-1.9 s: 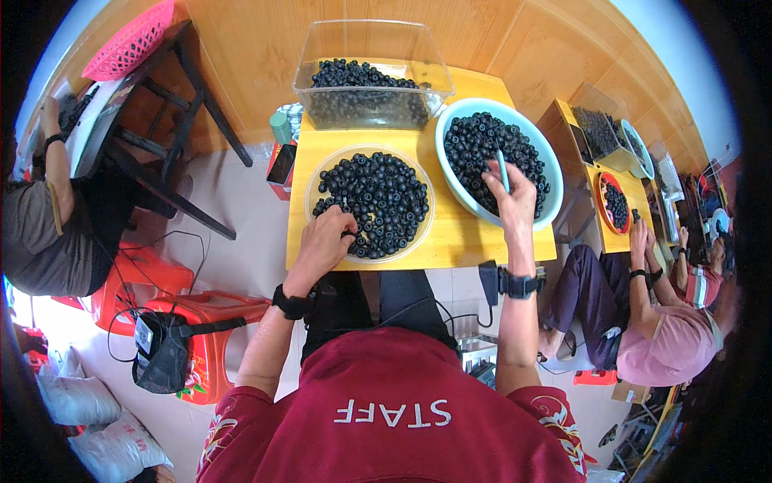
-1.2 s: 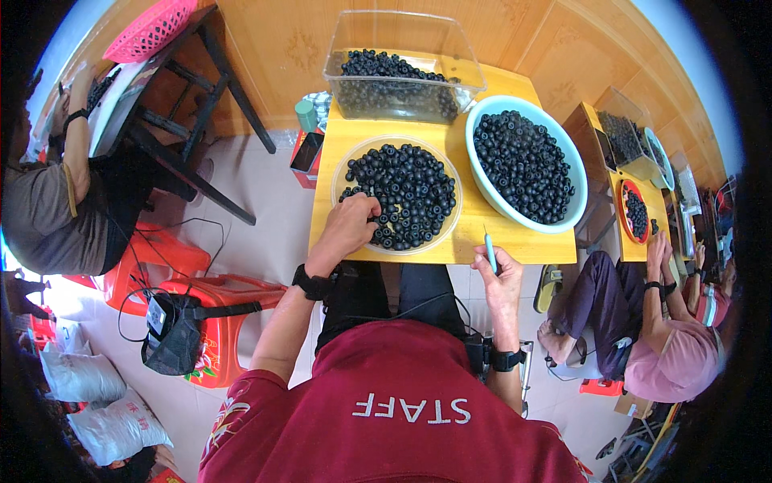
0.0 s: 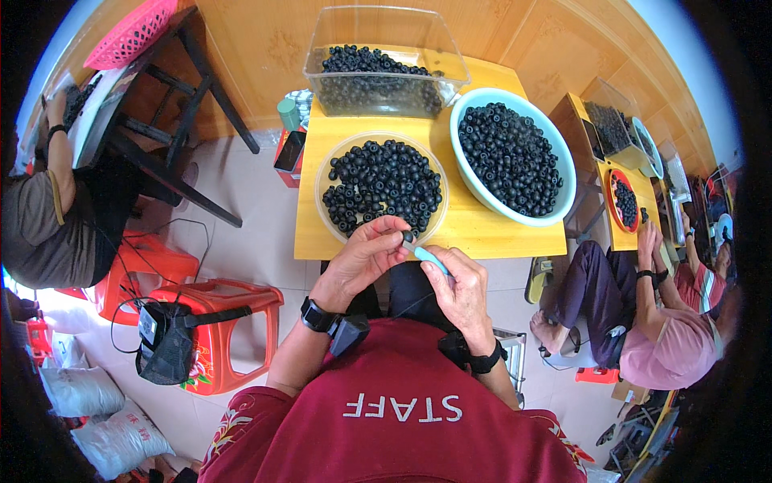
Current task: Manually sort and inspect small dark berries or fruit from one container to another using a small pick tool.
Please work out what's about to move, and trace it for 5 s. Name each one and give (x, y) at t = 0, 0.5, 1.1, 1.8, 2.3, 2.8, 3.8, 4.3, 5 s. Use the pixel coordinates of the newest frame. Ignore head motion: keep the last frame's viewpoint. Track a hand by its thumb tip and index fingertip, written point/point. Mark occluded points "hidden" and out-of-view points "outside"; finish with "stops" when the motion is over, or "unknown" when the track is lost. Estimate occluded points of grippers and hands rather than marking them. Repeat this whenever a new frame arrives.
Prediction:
small teal-handled pick knife: (427, 257) (431, 255) (474, 241) (447, 270) (465, 255) (446, 279) (515, 236) (467, 252) (455, 251)
small dark fruit: (408, 237) (410, 240) (427, 272) (431, 254) (432, 267) hidden hidden hidden hidden
left hand: (397, 234)/(405, 226) (401, 238)/(406, 229) (417, 260)/(418, 254) (421, 252)/(420, 245) (424, 261)/(424, 253) (435, 274)/(435, 257) (342, 211)/(342, 205) (350, 219)/(348, 213) (366, 209)/(375, 205)
right hand: (426, 263)/(428, 252) (430, 263)/(434, 254) (477, 252)/(479, 245) (445, 280)/(450, 268) (463, 267)/(467, 258) (433, 288)/(438, 268) (507, 237)/(513, 226) (462, 255)/(464, 245) (448, 255)/(448, 245)

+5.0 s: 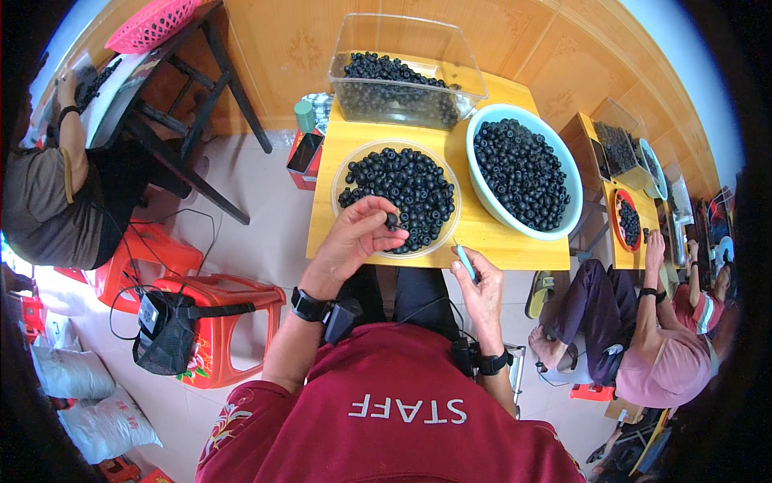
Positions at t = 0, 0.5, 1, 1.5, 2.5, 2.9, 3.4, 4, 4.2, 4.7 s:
small teal-handled pick knife: (464, 260) (442, 265) (438, 264) (482, 248) (450, 271) (544, 179) (523, 241) (482, 257) (452, 262) (437, 269)
small dark fruit: (392, 221) (415, 245) (418, 246) (428, 276) (433, 277) hidden hidden hidden hidden hidden
left hand: (383, 213)/(391, 209) (407, 245)/(414, 231) (410, 248)/(413, 236) (422, 269)/(419, 260) (426, 277)/(426, 260) (364, 219)/(363, 211) (357, 229)/(361, 218) (393, 238)/(392, 232) (403, 245)/(408, 237) (410, 249)/(418, 241)
right hand: (458, 263)/(458, 253) (443, 271)/(442, 255) (440, 272)/(440, 256) (483, 258)/(484, 248) (435, 281)/(434, 273) (520, 191)/(526, 177) (506, 243)/(504, 237) (468, 261)/(465, 257) (449, 271)/(446, 260) (441, 277)/(440, 262)

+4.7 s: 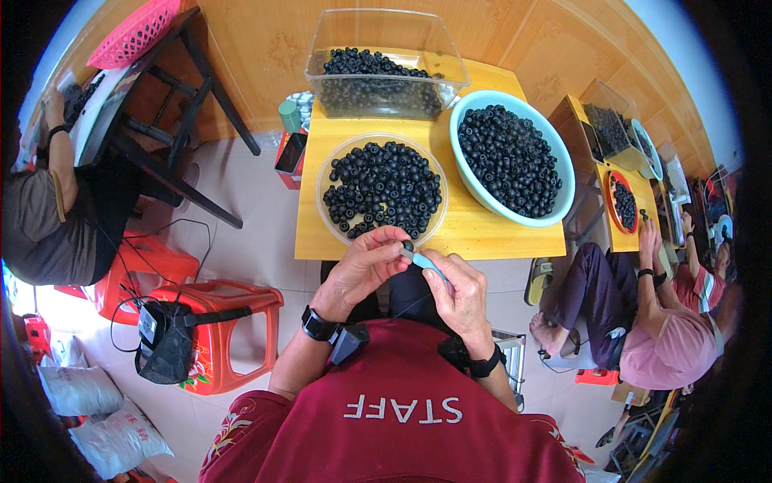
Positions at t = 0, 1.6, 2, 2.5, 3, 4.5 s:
small teal-handled pick knife: (426, 263) (441, 268) (442, 261) (520, 159) (505, 222) (422, 252)
small dark fruit: (408, 246) (422, 278) (421, 281) hidden hidden hidden
left hand: (397, 244)/(405, 235) (416, 277)/(415, 259) (415, 277)/(416, 262) (371, 236)/(368, 224) (406, 214)/(410, 201) (394, 239)/(398, 225)
right hand: (430, 271)/(428, 255) (424, 283)/(422, 271) (428, 275)/(423, 271) (497, 171)/(501, 157) (489, 228)/(487, 222) (431, 254)/(425, 248)

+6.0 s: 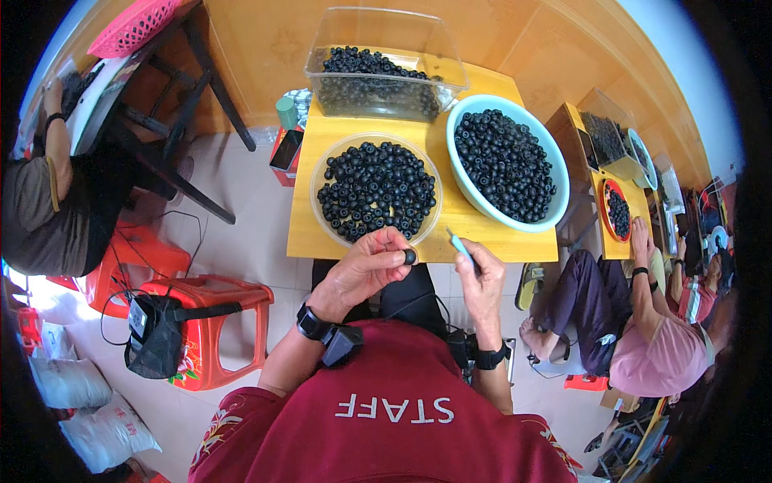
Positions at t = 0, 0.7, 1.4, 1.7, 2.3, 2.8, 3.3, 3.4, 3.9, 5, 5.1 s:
small teal-handled pick knife: (460, 246) (432, 265) (462, 252) (462, 260) (488, 184) (490, 200) (446, 277) (447, 277) (450, 260) (486, 251) (481, 249)
small dark fruit: (409, 256) (412, 277) (441, 260) (442, 267) hidden hidden hidden hidden hidden hidden hidden
small dark fruit: hidden hidden hidden hidden hidden (391, 234) (423, 255) (425, 258) (435, 249) (452, 242) (446, 243)
left hand: (403, 257)/(403, 249) (406, 274)/(406, 261) (406, 221)/(406, 209) (409, 189)/(415, 179) (406, 198)/(398, 187) (388, 237)/(389, 226) (417, 257)/(420, 244) (417, 262)/(421, 248) (427, 248)/(427, 240) (443, 239)/(445, 231) (438, 240)/(440, 229)
right hand: (458, 254)/(460, 245) (413, 283)/(414, 271) (442, 268)/(446, 260) (445, 273)/(448, 268) (474, 194)/(475, 192) (491, 213)/(487, 202) (448, 284)/(446, 267) (449, 285)/(448, 268) (456, 270)/(456, 255) (478, 257)/(476, 237) (467, 257)/(472, 237)

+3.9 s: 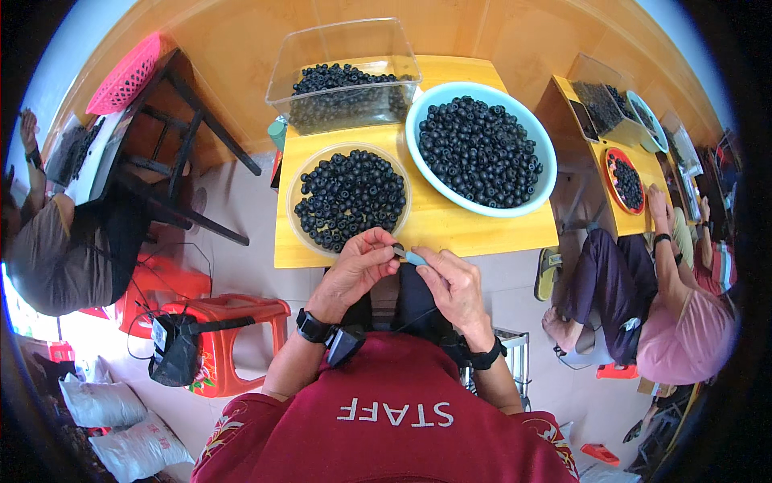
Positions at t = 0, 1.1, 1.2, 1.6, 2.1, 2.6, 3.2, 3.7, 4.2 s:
small teal-handled pick knife: (414, 258) (454, 245) (446, 243) (394, 257) (439, 204) (494, 195) (412, 240) (379, 253) (384, 254)
small dark fruit: (398, 249) (410, 240) (405, 241) (383, 270) (421, 213) hidden hidden hidden hidden
small dark fruit: hidden hidden hidden hidden hidden hidden (363, 228) (363, 238) (368, 243)
left hand: (389, 248)/(390, 240) (399, 237)/(402, 229) (395, 239)/(399, 228) (376, 266)/(384, 247) (356, 217)/(353, 208) (366, 209)/(364, 199) (357, 229)/(361, 221) (353, 239)/(358, 229) (358, 243)/(362, 235)
right hand: (421, 268)/(420, 252) (446, 251)/(444, 231) (431, 253)/(435, 232) (381, 278)/(380, 264) (424, 222)/(425, 212) (476, 202)/(478, 192) (410, 251)/(408, 242) (378, 258)/(379, 248) (386, 261)/(386, 251)

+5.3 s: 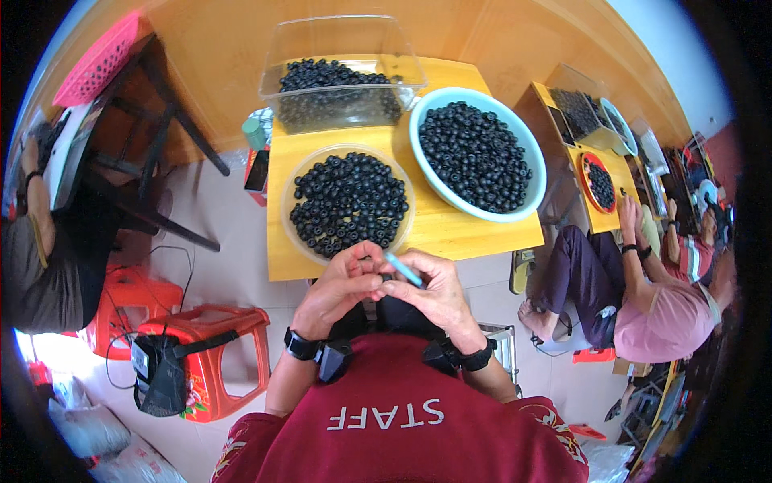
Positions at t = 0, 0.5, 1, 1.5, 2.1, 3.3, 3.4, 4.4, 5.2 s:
small teal-handled pick knife: (402, 268) (433, 254) (527, 156) (466, 239) (440, 252) (399, 268) (399, 268) (448, 241) (413, 275)
small dark fruit: (386, 280) (416, 261) hidden hidden hidden hidden hidden hidden hidden
small dark fruit: hidden hidden hidden hidden hidden (375, 248) (374, 248) (392, 283) (395, 283)
left hand: (382, 279)/(376, 259) (388, 277)/(387, 258) (361, 256)/(359, 253) (349, 238)/(347, 225) (364, 223)/(366, 211) (366, 251)/(368, 238) (367, 251)/(368, 239) (382, 275)/(385, 264) (391, 281)/(387, 261)
right hand: (386, 284)/(384, 276) (415, 272)/(416, 259) (515, 165)/(520, 153) (452, 243)/(451, 236) (429, 258)/(426, 252) (396, 274)/(398, 265) (396, 274)/(397, 265) (444, 251)/(446, 243) (396, 289)/(394, 275)

